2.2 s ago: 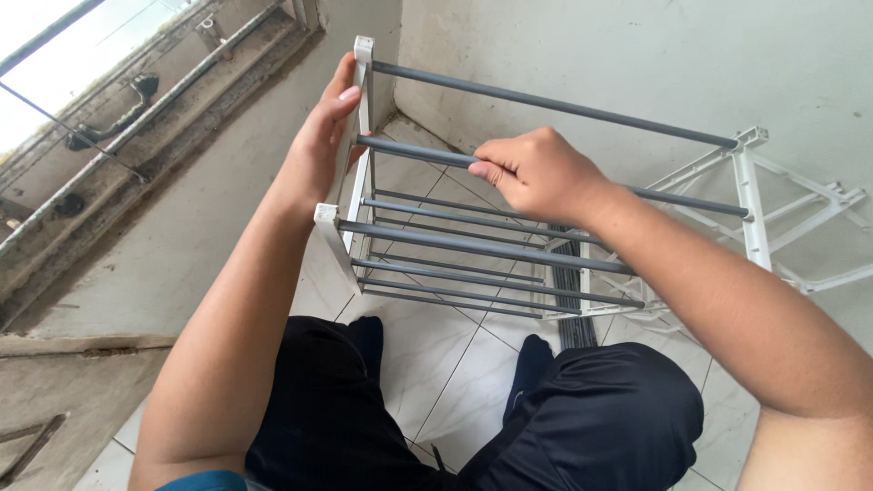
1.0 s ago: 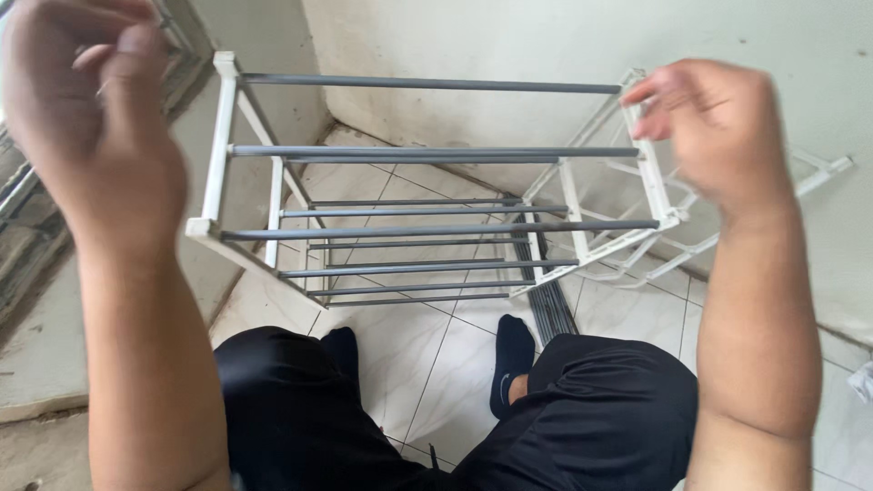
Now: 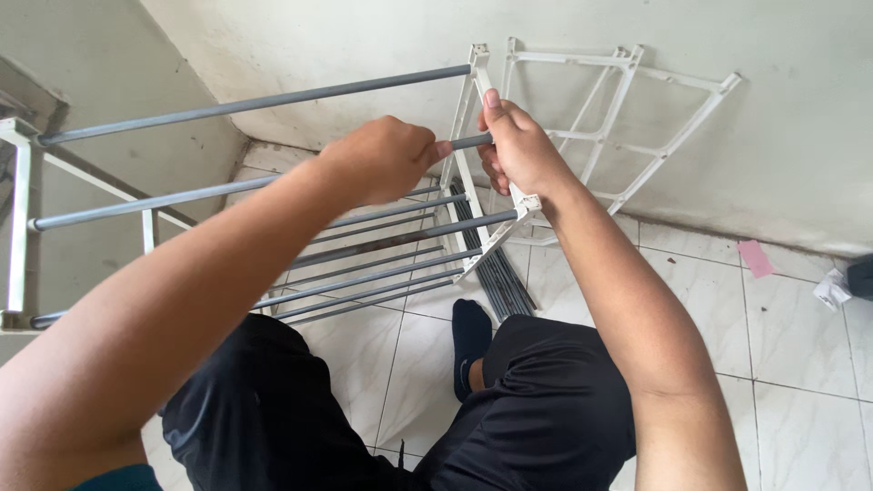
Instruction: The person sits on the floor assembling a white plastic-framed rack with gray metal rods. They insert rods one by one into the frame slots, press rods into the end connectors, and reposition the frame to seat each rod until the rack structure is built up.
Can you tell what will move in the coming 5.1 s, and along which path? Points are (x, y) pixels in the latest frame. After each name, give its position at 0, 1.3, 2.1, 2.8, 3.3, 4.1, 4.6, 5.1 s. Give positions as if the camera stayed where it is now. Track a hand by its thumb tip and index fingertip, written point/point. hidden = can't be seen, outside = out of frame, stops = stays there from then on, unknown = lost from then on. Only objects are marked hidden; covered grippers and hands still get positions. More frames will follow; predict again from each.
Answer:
white plastic rack with gray metal rods: (307, 202) (303, 202) (313, 226) (314, 226) (315, 228) (343, 217) (352, 206) (355, 211)
left hand: (454, 145)/(421, 168) (408, 84)/(369, 53) (398, 129)/(348, 158) (416, 127)/(379, 112) (417, 107)/(393, 131) (94, 81)/(108, 99) (83, 101)/(148, 126) (101, 114)/(165, 130)
right hand: (493, 91)/(481, 132) (500, 92)/(491, 141) (499, 136)/(482, 101) (505, 133)/(483, 93) (507, 131)/(480, 87) (500, 71)/(511, 37) (277, 129)/(273, 97) (293, 121)/(296, 125)

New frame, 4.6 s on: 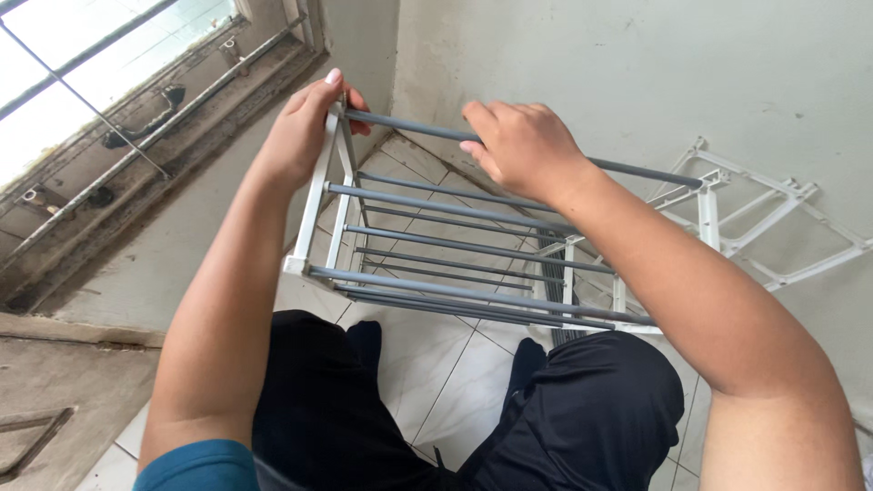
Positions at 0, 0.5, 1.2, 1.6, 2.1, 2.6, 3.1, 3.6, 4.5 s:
white plastic rack with gray metal rods: (491, 232) (494, 237) (487, 236) (492, 212) (483, 205) (479, 188) (477, 186) (478, 188) (477, 193)
left hand: (333, 72)/(360, 106) (343, 87)/(376, 115) (333, 86)/(368, 112) (327, 81)/(358, 81) (321, 116)/(330, 116) (338, 154)/(354, 179) (338, 174)/(351, 182) (338, 175)/(346, 184) (344, 168)/(348, 190)
right hand: (465, 147)/(475, 121) (480, 146)/(480, 149) (462, 142)/(473, 148) (484, 150)/(490, 112) (462, 293)/(468, 271) (463, 233)/(475, 232) (460, 228)/(470, 231) (458, 230)/(466, 230) (461, 214)/(473, 212)

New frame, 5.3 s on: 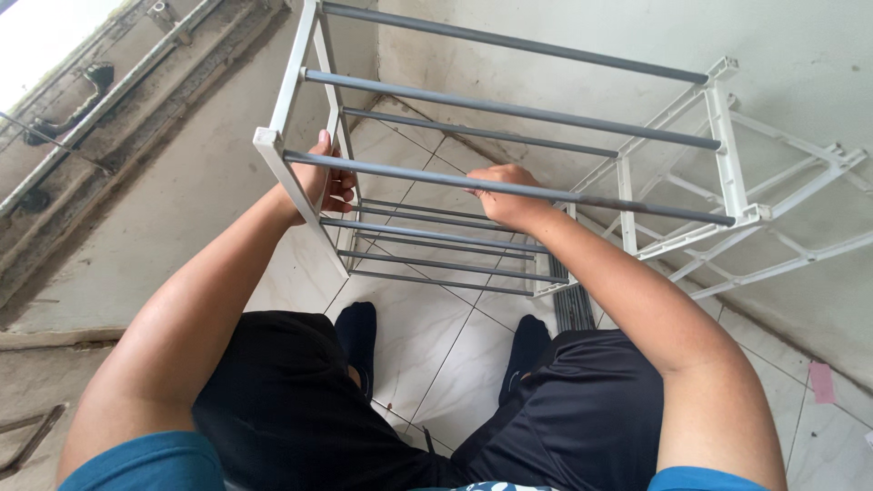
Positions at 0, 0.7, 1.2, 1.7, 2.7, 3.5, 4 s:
white plastic rack with gray metal rods: (484, 170) (485, 164) (481, 166) (482, 174) (491, 185) (488, 205) (492, 211)
left hand: (327, 122)/(347, 163) (333, 129)/(352, 165) (331, 137)/(349, 160) (336, 134)/(349, 160) (347, 114)/(345, 111) (340, 140)/(349, 146) (360, 181)/(365, 156)
right hand: (474, 187)/(470, 192) (470, 178)/(475, 187) (463, 187)/(481, 188) (468, 186)/(473, 192) (460, 200)/(497, 208) (469, 182)/(484, 180) (470, 187)/(480, 191)

